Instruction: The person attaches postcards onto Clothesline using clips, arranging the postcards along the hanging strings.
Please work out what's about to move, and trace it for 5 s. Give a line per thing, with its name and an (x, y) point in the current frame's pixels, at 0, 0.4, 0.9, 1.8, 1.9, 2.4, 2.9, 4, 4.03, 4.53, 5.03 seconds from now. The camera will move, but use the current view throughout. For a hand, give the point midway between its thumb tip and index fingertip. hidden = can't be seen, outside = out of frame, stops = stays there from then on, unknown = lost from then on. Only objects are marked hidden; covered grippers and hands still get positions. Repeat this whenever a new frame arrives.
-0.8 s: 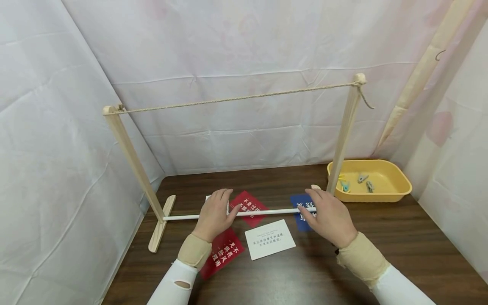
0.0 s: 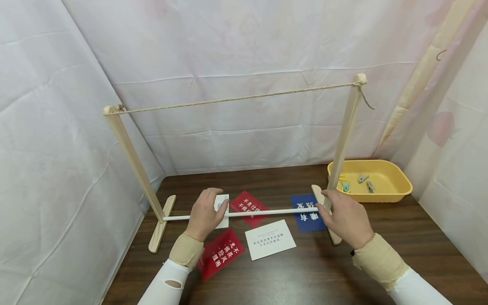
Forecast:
yellow plastic tray of clips: (370, 180) (370, 180) (370, 180) (370, 180) (370, 180) (370, 180) (370, 180) (370, 180) (370, 180) (372, 182) (377, 187)
left hand: (223, 197) (214, 197) (201, 194) (165, 183) (161, 182) (144, 176) (139, 170) (139, 163) (139, 163) (143, 166) (143, 169)
right hand: (322, 201) (331, 200) (344, 199) (358, 196) (359, 195) (362, 192) (361, 191) (370, 200) (370, 200) (370, 201) (363, 200)

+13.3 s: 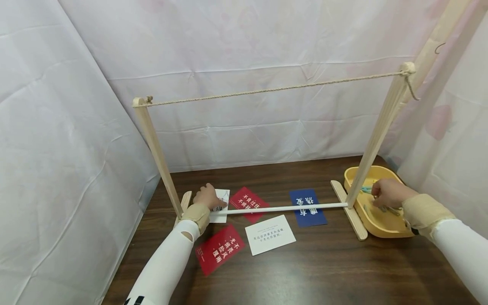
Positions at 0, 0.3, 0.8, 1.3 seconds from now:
white postcard with large black characters: hidden (219, 203) (219, 194) (222, 190)

